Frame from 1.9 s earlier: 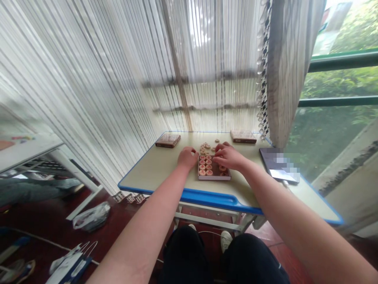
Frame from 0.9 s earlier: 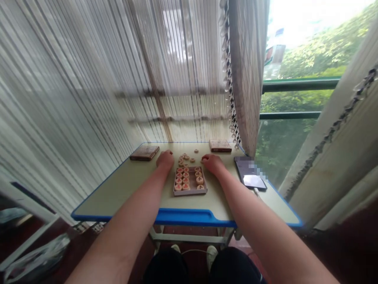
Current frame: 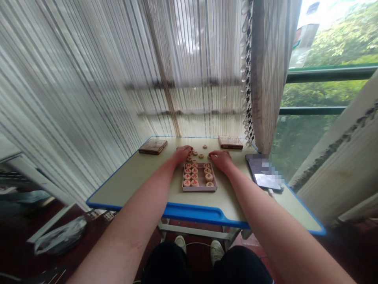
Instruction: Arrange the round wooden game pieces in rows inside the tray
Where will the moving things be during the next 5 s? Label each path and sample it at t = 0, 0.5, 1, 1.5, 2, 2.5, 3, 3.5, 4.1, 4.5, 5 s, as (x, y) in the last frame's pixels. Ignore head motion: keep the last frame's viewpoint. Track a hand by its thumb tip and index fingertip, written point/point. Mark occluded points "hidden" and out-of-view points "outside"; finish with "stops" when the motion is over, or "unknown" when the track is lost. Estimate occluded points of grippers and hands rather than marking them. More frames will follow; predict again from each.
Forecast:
round wooden game piece: (191, 151) (186, 151) (184, 149) (198, 148) (199, 150) (198, 153) (207, 174) (209, 175) (203, 177) (201, 176) (207, 177)
left hand: (189, 148)/(193, 149) (185, 152)/(189, 150) (187, 150)/(187, 148) (199, 150)/(200, 147) (198, 147)/(200, 151) (197, 147)/(198, 153) (188, 152)/(187, 153) stops
right hand: (211, 155)/(209, 156) (211, 156)/(208, 156) (211, 155)/(209, 154) (204, 154)/(200, 147) (201, 154)/(202, 150) (199, 156)/(201, 152) (209, 187)/(207, 180) (210, 190)/(209, 181) (205, 184)/(199, 182) (204, 184)/(199, 182) (208, 185)/(212, 181)

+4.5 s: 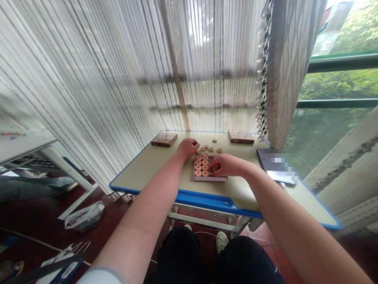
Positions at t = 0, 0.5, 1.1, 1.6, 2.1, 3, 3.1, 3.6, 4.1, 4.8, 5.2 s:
round wooden game piece: hidden hidden (199, 152) (199, 150) (198, 150) (206, 144) (207, 143) (210, 144) (212, 158) stops
left hand: (199, 145)/(197, 146) (199, 145)/(198, 147) (199, 146)/(198, 147) (201, 149)/(199, 149) (201, 150)/(198, 150) (206, 145)/(206, 142) (207, 145)/(207, 142) (210, 147)/(209, 146) (201, 138)/(200, 138) (202, 140)/(201, 141) (201, 142)/(200, 142)
right hand: (215, 175)/(210, 172) (220, 176)/(223, 172) (221, 167)/(223, 168) (214, 159)/(213, 159) (214, 160)/(212, 161) (214, 150)/(211, 145) (213, 150)/(211, 143) (212, 147)/(211, 143) (210, 160)/(212, 157) (211, 162)/(212, 161) (209, 161)/(212, 160)

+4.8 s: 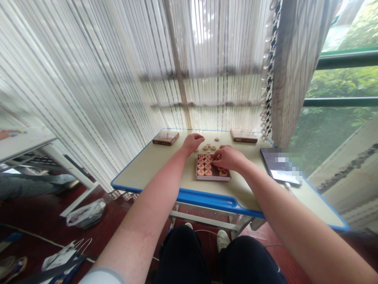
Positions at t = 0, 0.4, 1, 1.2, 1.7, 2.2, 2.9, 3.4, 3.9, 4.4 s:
left hand: (205, 139)/(204, 139) (203, 140)/(203, 140) (203, 140)/(203, 141) (203, 140)/(203, 141) (204, 141)/(203, 141) (204, 141)/(204, 142) (205, 141)/(204, 142) (202, 142)/(202, 141) (207, 147)/(208, 146) (205, 149)/(207, 146)
right hand: (214, 161)/(214, 160) (212, 160)/(215, 159) (214, 160)/(215, 158) (212, 160)/(214, 158) (221, 157)/(217, 157) (218, 158)/(215, 161) (218, 161)/(218, 166) (221, 151)/(217, 152) (226, 149)/(223, 149) (223, 150)/(223, 149)

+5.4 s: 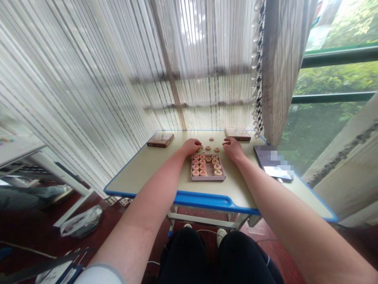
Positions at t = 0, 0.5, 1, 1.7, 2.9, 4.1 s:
round wooden game piece: (201, 146) (201, 145) (208, 139) (212, 140) (209, 157) (209, 157)
left hand: (200, 147)/(201, 146) (203, 148)/(202, 146) (209, 140)/(208, 139) (206, 136)/(206, 138) (199, 135)/(199, 137) (204, 149)/(204, 148)
right hand: (225, 146)/(224, 140) (224, 145)/(222, 141) (213, 144)/(210, 138) (212, 143)/(213, 140) (208, 158)/(210, 155) (215, 148)/(213, 144)

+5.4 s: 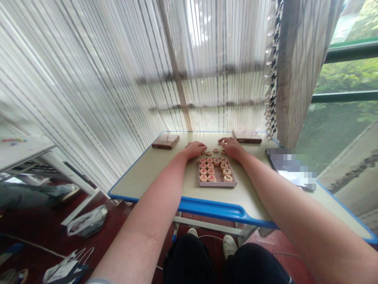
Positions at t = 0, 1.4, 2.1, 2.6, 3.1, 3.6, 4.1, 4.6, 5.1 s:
round wooden game piece: (220, 142) (224, 146) (219, 147) (224, 147) (227, 147) (230, 144) (218, 155) (218, 166) (217, 166)
right hand: (222, 144)/(219, 140) (224, 145)/(225, 144) (225, 146)/(223, 140) (224, 146)/(224, 145) (227, 146)/(227, 143) (228, 144)/(229, 140) (221, 161)/(217, 154) (220, 170)/(218, 168) (221, 172)/(218, 173)

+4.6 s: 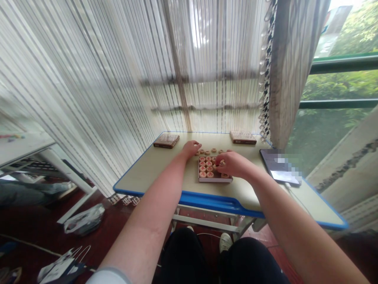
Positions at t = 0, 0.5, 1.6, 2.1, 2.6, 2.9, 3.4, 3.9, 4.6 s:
round wooden game piece: (202, 152) (202, 152) (202, 152) (202, 151) (202, 151) (204, 147) (209, 148) (213, 148) (214, 149)
left hand: (201, 145)/(199, 146) (201, 144)/(199, 145) (202, 146)/(199, 147) (203, 152)/(203, 149) (203, 154)/(204, 149) (206, 150)/(207, 144) (212, 153)/(211, 146) (215, 149)/(213, 147) (212, 145)/(212, 143)
right hand: (219, 168)/(217, 166) (219, 170)/(217, 171) (218, 168)/(216, 167) (217, 165)/(215, 164) (216, 163)/(215, 160) (223, 151)/(223, 148) (221, 150)/(219, 148) (217, 152)/(216, 146) (216, 152)/(216, 149)

